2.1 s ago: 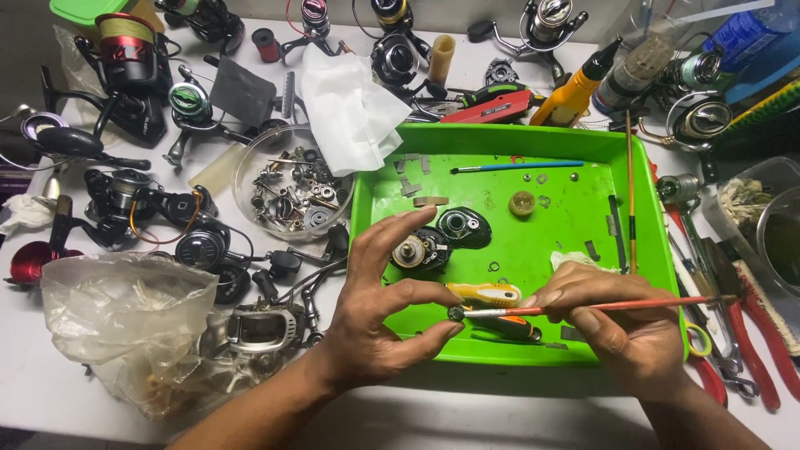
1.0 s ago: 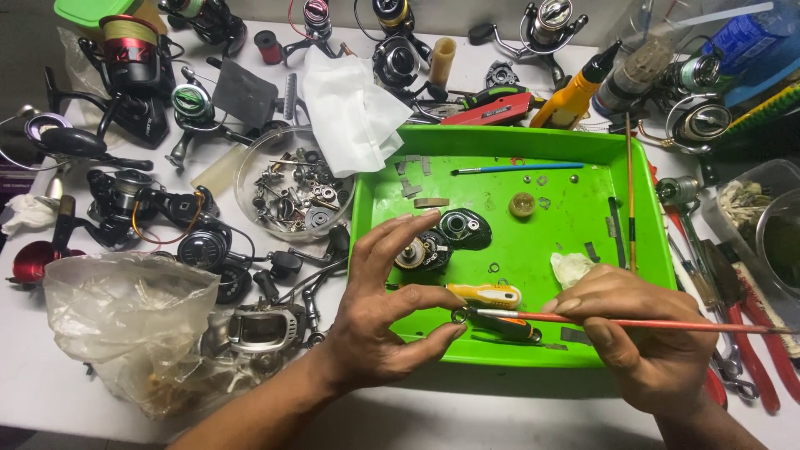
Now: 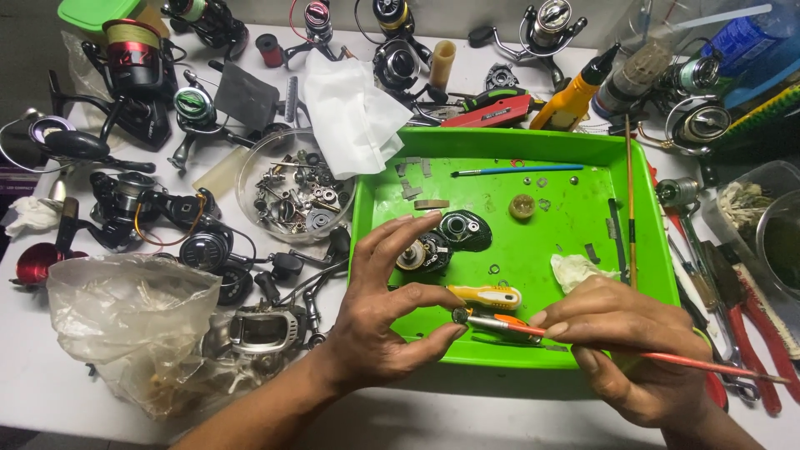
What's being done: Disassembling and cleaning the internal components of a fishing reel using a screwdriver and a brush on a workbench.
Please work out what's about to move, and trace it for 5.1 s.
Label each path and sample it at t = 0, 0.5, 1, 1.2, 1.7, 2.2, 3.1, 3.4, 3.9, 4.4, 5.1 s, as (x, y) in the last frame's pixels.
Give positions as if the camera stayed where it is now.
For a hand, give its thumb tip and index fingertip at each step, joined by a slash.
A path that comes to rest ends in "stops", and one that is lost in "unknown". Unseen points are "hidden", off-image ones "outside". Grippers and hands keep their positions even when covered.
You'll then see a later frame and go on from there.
red-handled paintbrush: (622, 350) (621, 355) (621, 357) (623, 364) (601, 306) (594, 304) (598, 355) (603, 365) (611, 366) (614, 370) (624, 372)
right hand: (578, 350)/(553, 336) (574, 352)/(550, 338) (573, 352)/(549, 343) (579, 353)/(552, 354) (589, 312)/(564, 306) (575, 304)/(553, 304) (566, 349)/(546, 325) (561, 356)/(541, 331) (574, 357)/(558, 336) (569, 358)/(552, 347) (574, 357)/(558, 350)

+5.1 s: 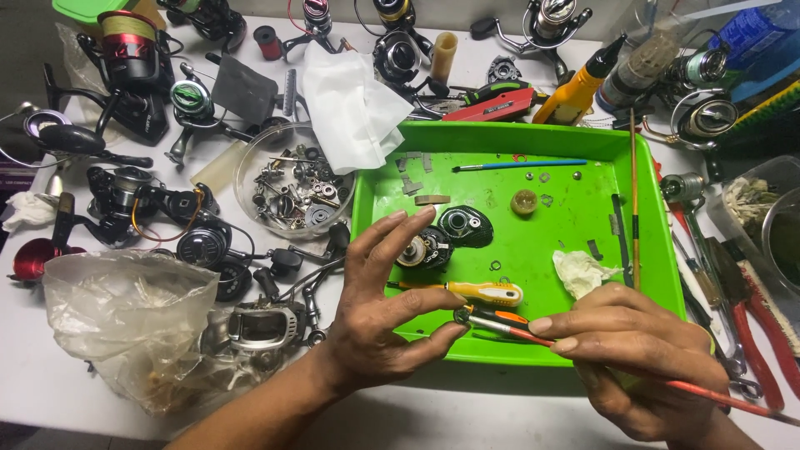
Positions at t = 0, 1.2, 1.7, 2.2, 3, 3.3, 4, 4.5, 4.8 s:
red-handled paintbrush: (628, 371) (639, 342) (633, 363) (635, 370) (633, 372) (633, 369) (634, 374) (633, 382) (624, 384)
right hand: (576, 355)/(561, 348) (608, 353)/(586, 339) (586, 361)/(569, 347) (580, 356)/(564, 355) (583, 363)/(567, 352) (591, 366)/(568, 351) (580, 362)/(565, 352) (586, 368)/(563, 356) (573, 373)/(557, 352)

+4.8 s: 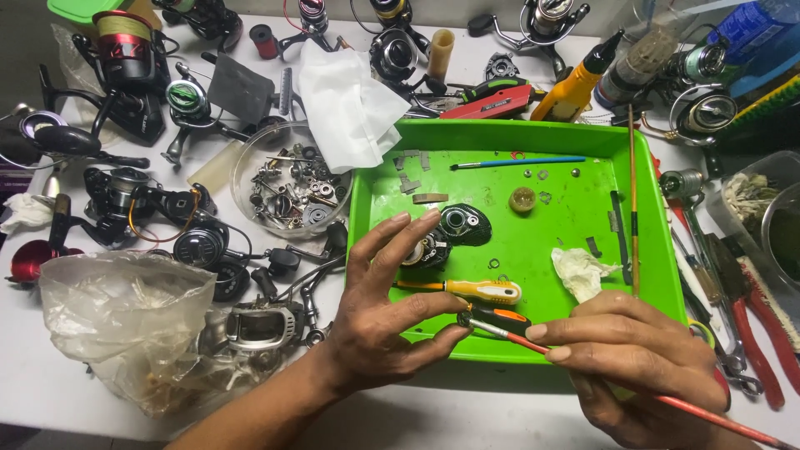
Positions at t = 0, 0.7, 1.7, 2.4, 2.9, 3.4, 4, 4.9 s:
red-handled paintbrush: (622, 381) (638, 348) (638, 360) (622, 382) (627, 380) (561, 377) (549, 375) (606, 380)
small metal ball bearing: (464, 318) (461, 324) (461, 324) (459, 318) (457, 315) (439, 301) (435, 296) (449, 312)
left hand: (468, 320)/(462, 304) (465, 330)/(465, 307) (465, 331)/(466, 308) (463, 325)/(461, 304) (462, 323)/(460, 303) (439, 311)/(441, 294) (434, 305)/(441, 289) (452, 321)/(450, 300)
right hand: (572, 371)/(555, 350) (594, 344)/(586, 338) (595, 355)/(590, 347) (576, 369)/(572, 355) (589, 369)/(584, 358) (556, 375)/(541, 367) (534, 375)/(522, 359) (573, 375)/(558, 351)

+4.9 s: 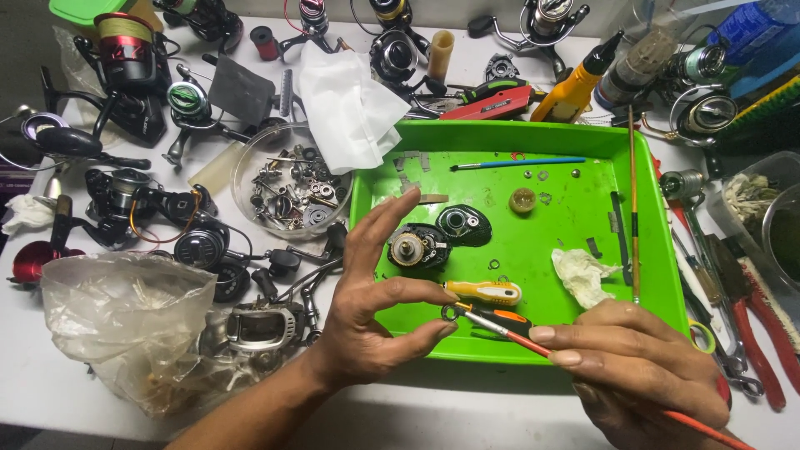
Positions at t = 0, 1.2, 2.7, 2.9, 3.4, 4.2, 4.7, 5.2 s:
red-handled paintbrush: (606, 380) (633, 214) (653, 256) (630, 266) (617, 269) (625, 271) (650, 286) (653, 298)
small metal ball bearing: (450, 312) (448, 298) (480, 279) (484, 290) stops
left hand: (452, 322)/(451, 301) (449, 310)/(448, 290) (481, 286)/(485, 266) (487, 300)/(489, 277) stops
right hand: (574, 375)/(559, 352) (603, 211)/(591, 203) (642, 262)/(625, 257) (623, 271)/(605, 266) (612, 271)/(594, 265) (615, 280)/(598, 270) (647, 313)/(610, 284) (624, 304)/(599, 299)

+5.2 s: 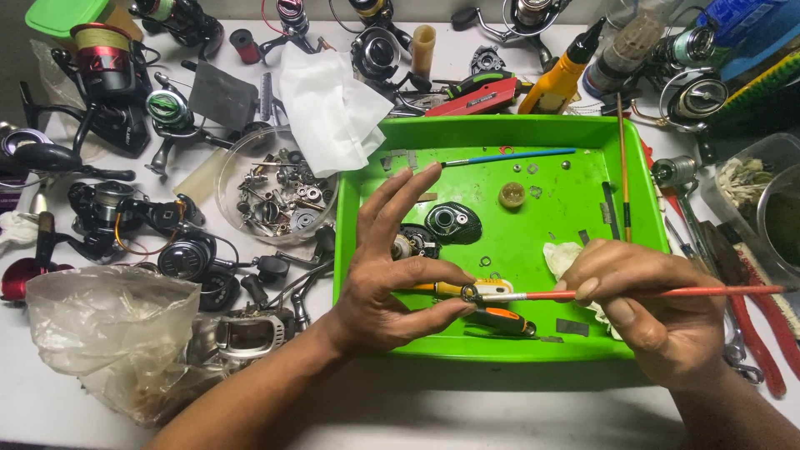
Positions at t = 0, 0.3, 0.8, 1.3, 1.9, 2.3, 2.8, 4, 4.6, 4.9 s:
red-handled paintbrush: (638, 294) (638, 301) (640, 306) (599, 297) (589, 294) (624, 314) (639, 312) (639, 307) (634, 294) (636, 300)
small metal ball bearing: (469, 292) (470, 292) (472, 292) (456, 284) (452, 283) (464, 291) (470, 296) (475, 300) stops
left hand: (474, 300)/(469, 279) (475, 299)/(470, 279) (476, 299)/(471, 280) (460, 295)/(459, 275) (455, 294)/(457, 274) (467, 299)/(469, 279) (470, 298)/(473, 281) (478, 303)/(475, 288) stops
right hand: (609, 301)/(584, 296) (608, 308)/(584, 303) (606, 309)/(583, 302) (587, 307)/(562, 291) (583, 306)/(551, 291) (598, 321)/(566, 308) (615, 315)/(584, 306) (625, 314)/(595, 305) (610, 300)/(579, 293) (607, 303)/(581, 293)

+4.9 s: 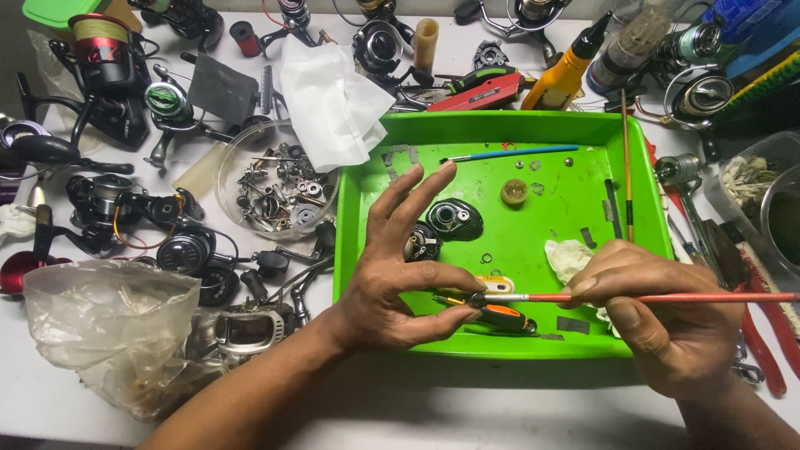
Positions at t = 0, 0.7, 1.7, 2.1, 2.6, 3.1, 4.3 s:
red-handled paintbrush: (640, 297) (636, 299) (643, 301) (586, 264) (579, 259) (589, 260) (601, 239)
small metal ball bearing: (476, 300) (465, 286) (467, 287) (457, 282) (461, 283) (466, 277) (470, 265)
left hand: (479, 305)/(482, 288) (466, 291)/(469, 274) (467, 292)/(473, 275) (458, 291)/(463, 271) (459, 290)/(467, 272) (459, 280)/(469, 269) (461, 270)/(464, 266)
right hand: (611, 301)/(584, 291) (607, 308)/(574, 294) (634, 309)/(605, 294) (600, 269)/(586, 257) (585, 264)/(568, 256) (594, 263)/(580, 254) (595, 232)/(578, 240)

